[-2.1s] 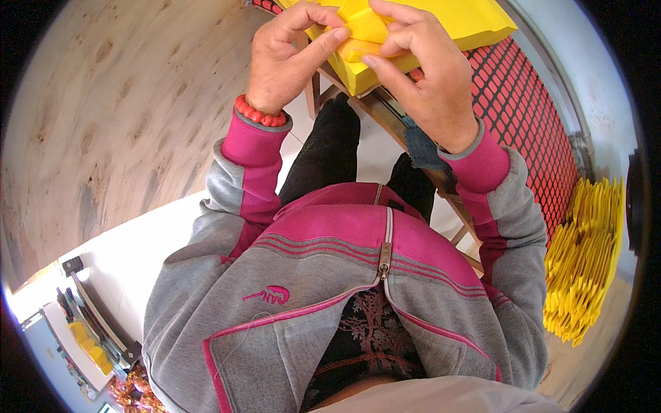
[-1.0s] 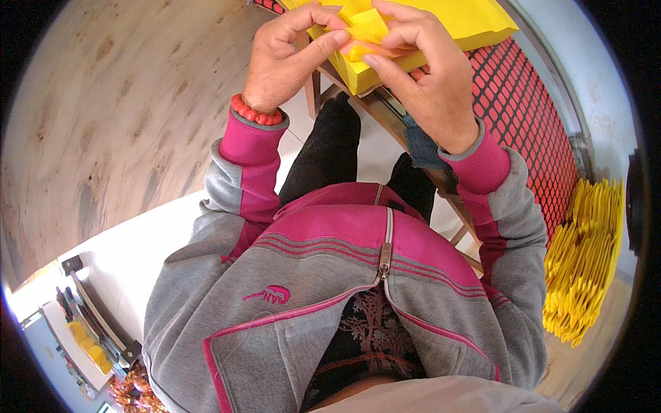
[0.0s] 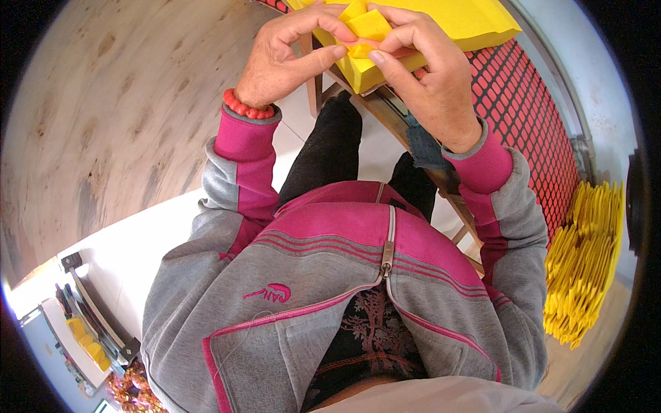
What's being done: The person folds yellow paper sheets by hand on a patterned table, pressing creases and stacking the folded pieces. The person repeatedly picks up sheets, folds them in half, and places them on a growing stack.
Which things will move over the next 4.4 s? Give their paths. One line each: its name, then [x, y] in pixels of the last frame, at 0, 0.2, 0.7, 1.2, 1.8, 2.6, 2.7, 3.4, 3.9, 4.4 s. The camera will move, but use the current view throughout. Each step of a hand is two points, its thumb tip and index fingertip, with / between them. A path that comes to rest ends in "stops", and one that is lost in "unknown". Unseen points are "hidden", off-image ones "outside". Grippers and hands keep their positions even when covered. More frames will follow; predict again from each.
bunch of yellow paper sheets: [369, 23] [368, 22] [369, 23] [369, 21] [362, 51] [406, 16] [406, 15] [406, 8] [385, 5] [380, 7]
left hand: [341, 53]/[341, 44] [338, 51]/[340, 43] [336, 44]/[343, 39] [342, 44]/[345, 36] [339, 27]/[339, 21] [348, 35]/[352, 29] [346, 32]/[350, 29] [339, 24]/[359, 23] [328, 29]/[357, 25] [342, 37]/[361, 31]
right hand: [378, 56]/[390, 46] [378, 57]/[391, 46] [378, 56]/[391, 47] [380, 53]/[394, 40] [411, 172]/[417, 161] [427, 168]/[431, 155] [421, 175]/[425, 163] [396, 68]/[392, 48] [390, 54]/[394, 33] [399, 60]/[403, 39]

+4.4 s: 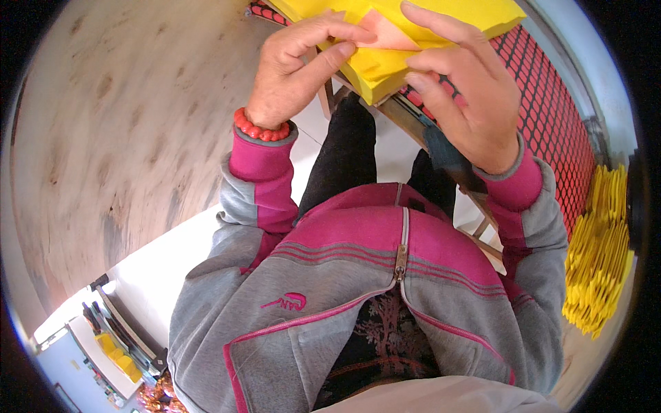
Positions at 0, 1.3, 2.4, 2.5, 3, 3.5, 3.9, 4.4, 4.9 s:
bunch of yellow paper sheets: [382, 14] [423, 6] outside outside [418, 4] [415, 8] [411, 4] [398, 9] [375, 26]
left hand: [346, 49]/[365, 41] [324, 15]/[346, 6] [321, 12]/[343, 1] [323, 12]/[345, 1] [334, 20]/[358, 12] [335, 25]/[358, 16] [340, 59]/[357, 29] [345, 41]/[349, 30] [352, 39]/[356, 36]
right hand: [409, 73]/[412, 51] [445, 159]/[447, 153] [429, 185]/[438, 176] [425, 156]/[442, 138] [400, 70]/[393, 51] [396, 65]/[401, 51] [396, 62]/[402, 50] [407, 54]/[414, 40] [399, 61]/[403, 50]

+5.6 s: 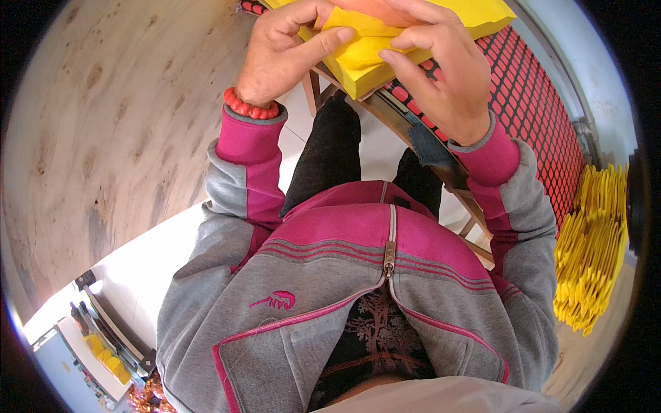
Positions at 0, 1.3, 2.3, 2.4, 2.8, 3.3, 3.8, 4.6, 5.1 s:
bunch of yellow paper sheets: [367, 23] [366, 23] [358, 18] [357, 19] [357, 24] [346, 48] [376, 15] [385, 13] [381, 11]
left hand: [331, 43]/[341, 26] [338, 37]/[342, 31] [328, 30]/[335, 23] [320, 25]/[332, 18] [340, 37]/[343, 24] [328, 13]/[324, 6] [311, 11]/[313, 12] [320, 34]/[345, 32] [321, 46]/[347, 28]
right hand: [386, 54]/[400, 42] [379, 55]/[392, 43] [372, 46]/[383, 38] [372, 43]/[383, 35] [384, 33]/[391, 19] [417, 171]/[418, 158] [435, 154]/[439, 146] [382, 73]/[375, 62] [371, 60]/[374, 51]

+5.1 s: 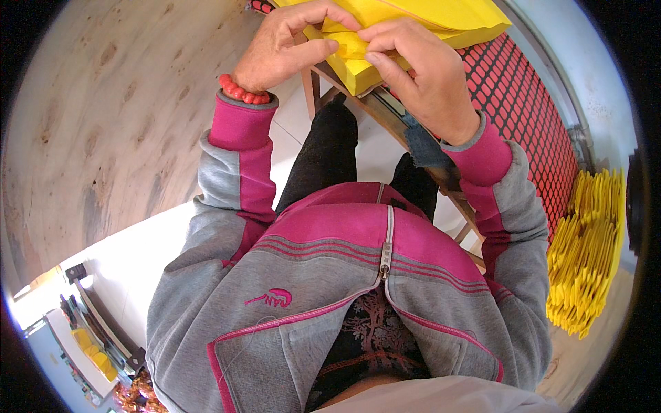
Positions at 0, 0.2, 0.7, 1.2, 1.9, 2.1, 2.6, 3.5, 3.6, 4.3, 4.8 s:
bunch of yellow paper sheets: [382, 12] [382, 12] [371, 19] [368, 21] [363, 21] [362, 23] [362, 23] [366, 20] [366, 21] [363, 48] [349, 53]
left hand: [325, 43]/[350, 28] [327, 46]/[343, 30] [342, 35]/[336, 33] [339, 31]/[335, 34] [337, 37]/[336, 29] [343, 38]/[337, 36] [328, 41]/[334, 25] [343, 35]/[344, 34] [345, 36]/[347, 37] [341, 34]/[338, 34] [337, 19]/[334, 20]
right hand: [372, 56]/[375, 47] [370, 55]/[377, 45] [372, 65]/[375, 51] [371, 54]/[378, 46] [374, 63]/[378, 44] [373, 60]/[378, 48] [373, 53]/[378, 45] [371, 57]/[376, 48] [371, 56]/[378, 48] [395, 53]/[408, 38] [424, 161]/[429, 156]

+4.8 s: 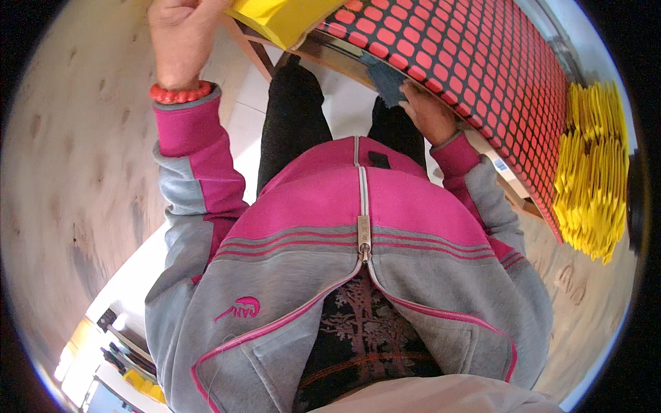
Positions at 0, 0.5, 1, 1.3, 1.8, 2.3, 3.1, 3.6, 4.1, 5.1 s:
bunch of yellow paper sheets: [263, 7] outside outside outside outside outside outside outside outside outside
left hand: outside outside outside [240, 0]/outside outside outside outside outside outside outside
right hand: [398, 99]/[402, 92] [384, 135]/[388, 119] [291, 6]/outside outside outside outside [287, 0]/outside [350, 127]/[344, 112] [397, 86]/[406, 83] outside

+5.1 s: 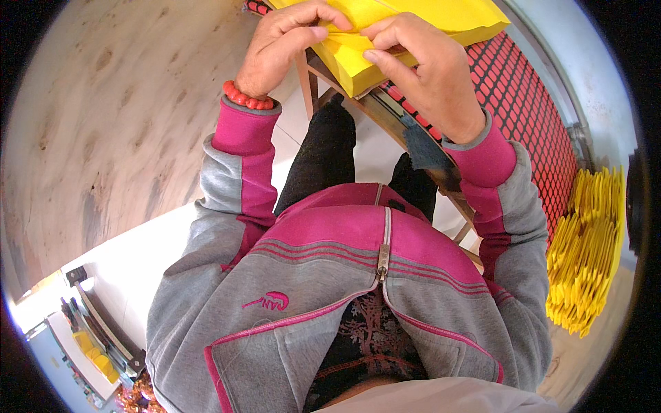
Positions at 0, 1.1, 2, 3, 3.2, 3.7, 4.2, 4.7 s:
bunch of yellow paper sheets: [372, 12] [369, 13] [369, 14] [382, 26] [400, 11] [396, 15] [399, 13] [381, 12]
left hand: [313, 27]/[336, 26] [314, 30]/[336, 28] [330, 44]/[334, 36] [324, 17]/[323, 13] [341, 40]/[337, 32] [335, 43]/[336, 33] [333, 14]/[318, 10] [308, 18]/[321, 18]
right hand: [374, 53]/[382, 47] [364, 55]/[378, 47] [369, 55]/[377, 46] [425, 165]/[428, 156] [427, 159]/[430, 155] [427, 157]/[432, 155] [408, 181]/[414, 173] [375, 67]/[373, 50]

